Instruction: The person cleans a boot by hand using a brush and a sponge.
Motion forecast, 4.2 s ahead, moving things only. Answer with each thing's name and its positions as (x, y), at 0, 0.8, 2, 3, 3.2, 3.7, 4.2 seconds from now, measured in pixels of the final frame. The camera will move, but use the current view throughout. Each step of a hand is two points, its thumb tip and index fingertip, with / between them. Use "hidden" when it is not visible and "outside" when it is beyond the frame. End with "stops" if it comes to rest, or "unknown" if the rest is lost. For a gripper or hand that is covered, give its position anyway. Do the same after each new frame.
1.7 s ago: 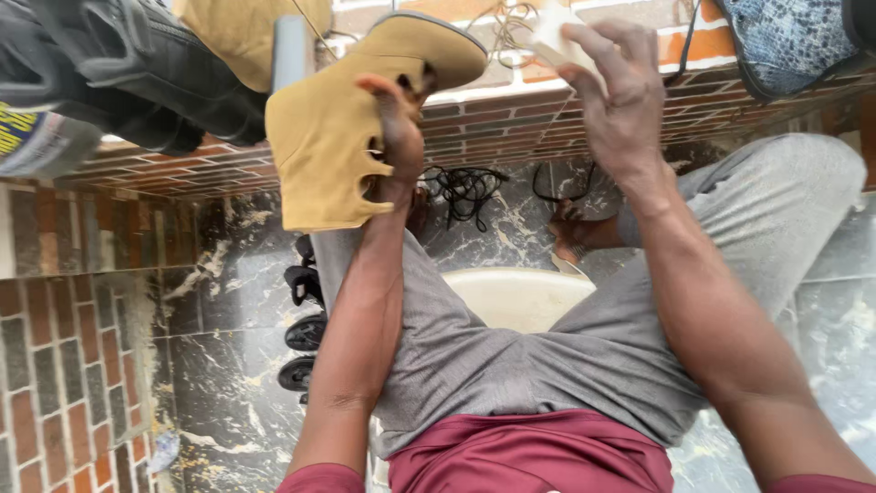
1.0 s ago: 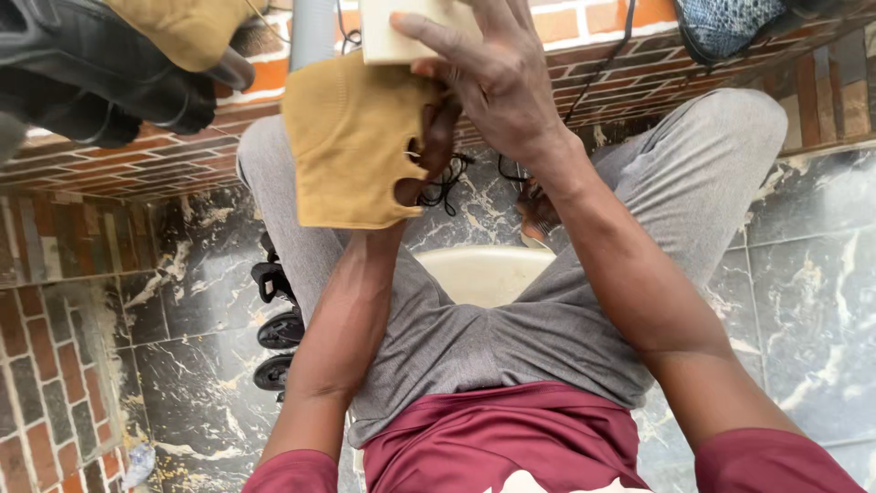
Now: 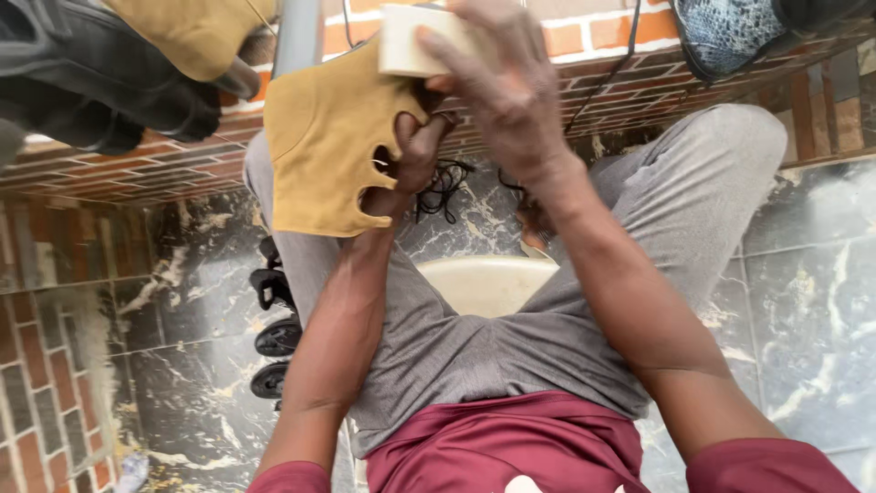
tan suede cut-out heeled boot: (345, 126) (368, 104) (387, 30) (341, 35) (337, 34) (349, 34) (362, 21)
cream scrubbing brush: (424, 41) (578, 53) (479, 11) (394, 56) (435, 69) (435, 45) (427, 37)
left hand: (434, 121)/(429, 99) (423, 98)/(436, 81) (276, 94)/(375, 22) (225, 109)/(333, 33) (207, 112)/(307, 20) (219, 103)/(326, 30) (223, 83)/(345, 21)
right hand: (474, 69)/(462, 34) (547, 88)/(591, 43) (469, 40)/outside (418, 94)/(433, 44) (449, 105)/(446, 49) (439, 79)/(446, 31) (437, 79)/(437, 28)

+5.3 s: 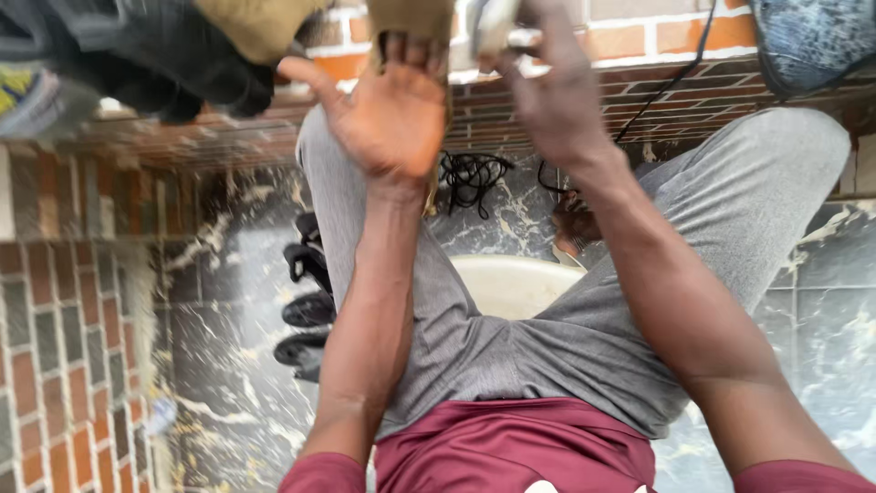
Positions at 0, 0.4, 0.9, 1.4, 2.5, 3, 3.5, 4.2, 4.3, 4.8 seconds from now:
tan suede cut-out heeled boot: (413, 19) (410, 20) (376, 83) (416, 33) (509, 25) (551, 57) (520, 67) (557, 71) (558, 83) (523, 107)
cream scrubbing brush: (493, 27) (518, 15) (521, 42) (493, 91) (560, 24) (618, 22) (570, 51) (586, 56) (588, 57) (599, 60)
left hand: (292, 84)/(392, 15) (341, 58)/(399, 3) (501, 61)/(488, 56) (442, 65)/(465, 88) (567, 136)/(511, 136) (594, 170)/(534, 168) (575, 173)/(519, 165) (548, 112)/(511, 80) (525, 93)/(478, 54) (467, 63)/(544, 60)
right hand: (489, 70)/(496, 27) (488, 63)/outside (513, 76)/(545, 7) (481, 113)/(510, 52) outside outside/(618, 8) (573, 14)/(574, 8) (603, 43)/outside (614, 32)/outside (614, 20)/outside

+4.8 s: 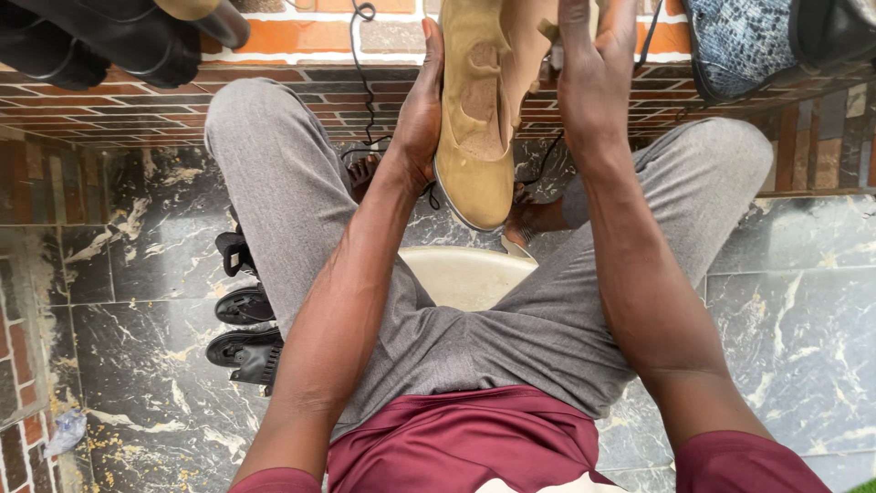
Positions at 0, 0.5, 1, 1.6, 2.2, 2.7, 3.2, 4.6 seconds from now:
tan suede cut-out heeled boot: (482, 89) (453, 79) (449, 83) (461, 84) (497, 95) (488, 86) (482, 64) (462, 75)
cream scrubbing brush: (558, 48) (514, 56) (517, 64) (504, 52) (515, 35) (521, 40) (514, 17) hidden
left hand: (426, 34)/(505, 41) (393, 39)/(446, 22) (389, 30)/(452, 53) (438, 37)/(446, 44) (499, 77)/(500, 22) (459, 26)/(472, 44) (467, 39)/outside (434, 45)/(443, 10)
right hand: (577, 7)/outside (530, 43)/(530, 17) (530, 34)/(496, 46) (536, 18)/(481, 21) (541, 29)/(504, 1) outside (489, 1)/outside unknown

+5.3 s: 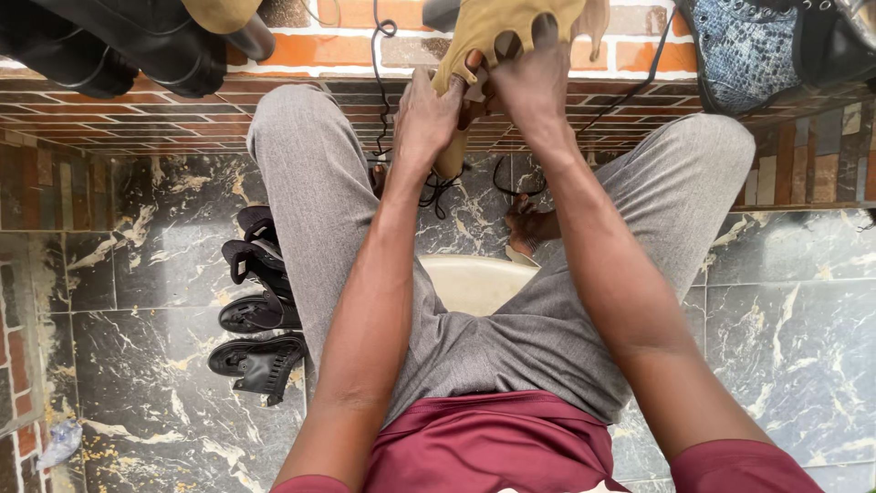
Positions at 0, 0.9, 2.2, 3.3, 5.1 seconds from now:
tan suede cut-out heeled boot: (490, 48) (476, 44) (461, 46) (491, 34) (475, 72)
left hand: (455, 77)/(441, 82) (438, 68)/(438, 78) (431, 59)/(428, 57) (422, 63)/(460, 76) (430, 69)/(484, 93)
right hand: (497, 61)/(519, 35) (460, 87)/(480, 45) (454, 71)/(480, 9) (477, 55)/(483, 56) (483, 38)/(499, 30)

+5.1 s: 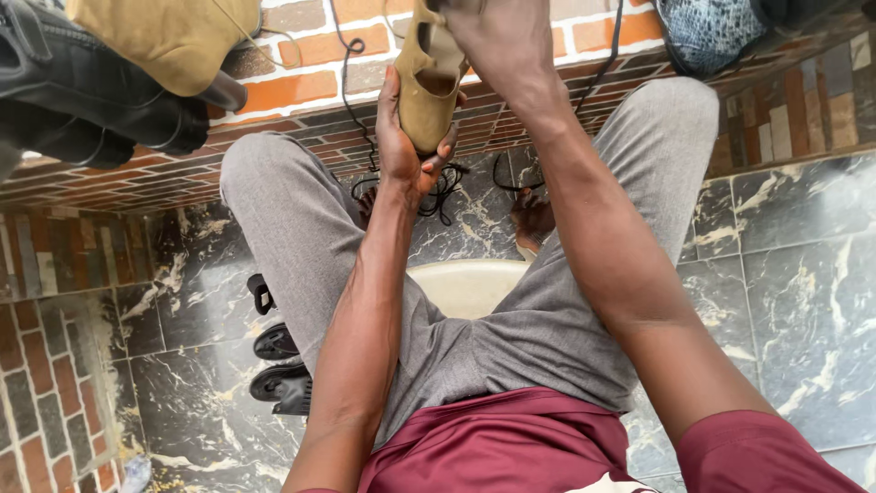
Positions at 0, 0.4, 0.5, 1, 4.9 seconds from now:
tan suede cut-out heeled boot: (431, 62) (427, 56) (426, 52) (421, 49) outside
left hand: (385, 70)/(446, 80) (381, 68)/(437, 73) (381, 67)/(432, 67) (373, 64)/(435, 70) outside
right hand: (431, 26)/(446, 14) (425, 35)/(441, 9) (426, 34)/(439, 5) outside outside

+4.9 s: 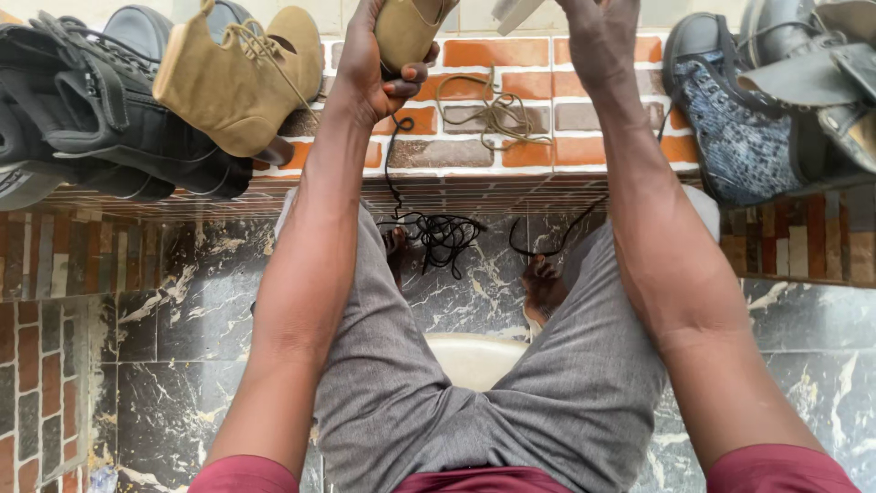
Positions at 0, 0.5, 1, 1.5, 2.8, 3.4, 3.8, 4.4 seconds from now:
tan suede cut-out heeled boot: (411, 25) (475, 14) (468, 8) (445, 34) (475, 82) (474, 54) (485, 53) (467, 47)
cream scrubbing brush: (517, 14) (597, 56) (522, 105) (564, 40) (498, 6) (495, 5) outside (480, 1)
left hand: outside/(428, 24) (404, 2)/(434, 49) outside outside (461, 1)/outside outside (474, 6)/outside outside
right hand: outside outside (522, 44)/(553, 28) (516, 35)/(550, 28) outside (495, 1)/(498, 3) (490, 21)/(513, 6) (468, 33)/outside

